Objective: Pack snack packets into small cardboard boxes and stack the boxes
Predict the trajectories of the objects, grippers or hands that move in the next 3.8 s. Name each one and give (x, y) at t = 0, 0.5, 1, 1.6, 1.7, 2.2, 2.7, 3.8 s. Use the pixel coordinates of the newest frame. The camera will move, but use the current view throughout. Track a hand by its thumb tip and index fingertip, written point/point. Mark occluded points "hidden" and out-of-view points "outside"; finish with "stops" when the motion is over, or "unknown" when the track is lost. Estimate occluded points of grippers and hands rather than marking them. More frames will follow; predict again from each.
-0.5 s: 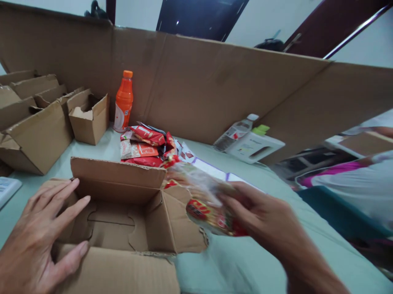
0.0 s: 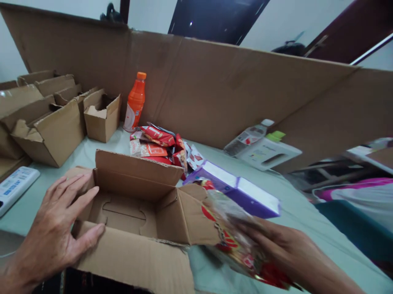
cardboard box with taped flaps: (132, 220) (119, 229) (134, 223) (139, 216) (143, 214) (143, 215) (152, 202) (146, 203)
clear and red snack bag: (218, 184) (220, 159) (130, 209) (144, 206) (144, 206) (144, 206) (144, 206) hidden
left hand: (97, 217)/(101, 190) (97, 218)/(78, 170) (97, 219)/(82, 176) (77, 221)/(85, 184) (83, 239)/(104, 197) (106, 236)/(110, 192) (107, 199)/(114, 172) (108, 206)/(131, 188)

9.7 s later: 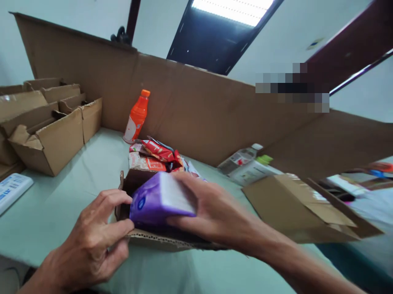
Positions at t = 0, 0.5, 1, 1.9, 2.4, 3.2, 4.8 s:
small cardboard box: (157, 220) (163, 212) (166, 212) (166, 212) (163, 201) (167, 199) (148, 206)
purple tissue pack: (163, 201) (140, 201) (148, 200) (148, 200) (148, 200) (148, 200) hidden
purple tissue pack: hidden (222, 189) (222, 189) (254, 173) (191, 189) (173, 195) hidden
left hand: (119, 227)/(135, 233) (129, 232)/(137, 235) (135, 240)/(140, 235) (140, 234)/(145, 232) (136, 229)/(133, 225) (128, 214)/(146, 210) (115, 208)/(130, 195)
right hand: (167, 214)/(161, 185) (138, 217)/(137, 199) (195, 209)/(183, 205) (260, 189)/(249, 148) (203, 200)/(190, 186) (199, 185)/(190, 180) (172, 248)/(152, 203)

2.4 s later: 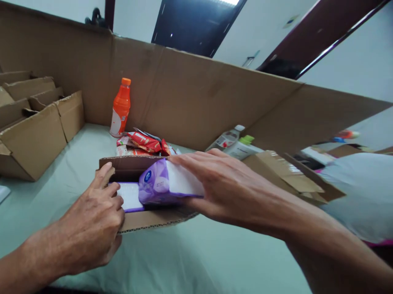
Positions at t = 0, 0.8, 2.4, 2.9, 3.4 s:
small cardboard box: (147, 196) (151, 188) (159, 201) (309, 253) (353, 242)
purple tissue pack: (172, 181) (155, 189) hidden hidden hidden
left hand: (121, 228)/(117, 224) (109, 216)/(126, 209) (98, 210)/(112, 194) unknown
right hand: (183, 190)/(171, 178) (179, 176)/(172, 171) (158, 241)/(137, 199) (342, 277)/(332, 250) outside/(391, 243)

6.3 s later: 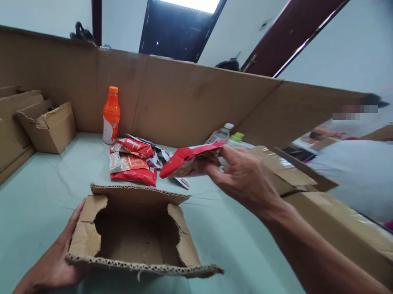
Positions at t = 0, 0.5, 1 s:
cardboard box with torn flaps: (135, 233) (139, 230) (138, 241)
red snack packet: (192, 160) (208, 227) (238, 208)
left hand: (91, 254)/(82, 201) (91, 257)/(84, 201) outside/(56, 204)
right hand: (203, 162)/(206, 166) (195, 214)/(191, 205) (240, 200)/(248, 206)

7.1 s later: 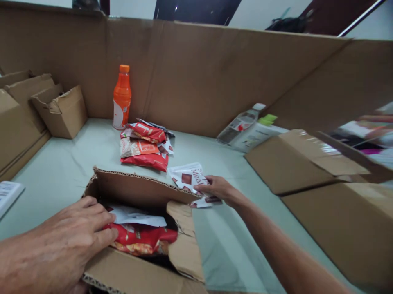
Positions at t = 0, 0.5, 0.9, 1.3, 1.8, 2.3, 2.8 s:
cardboard box with torn flaps: hidden (147, 236) (146, 238) (144, 240) (152, 228) (150, 236) (148, 233)
white snack sachet: (193, 183) (161, 195) (125, 208) (126, 211) (141, 218) stops

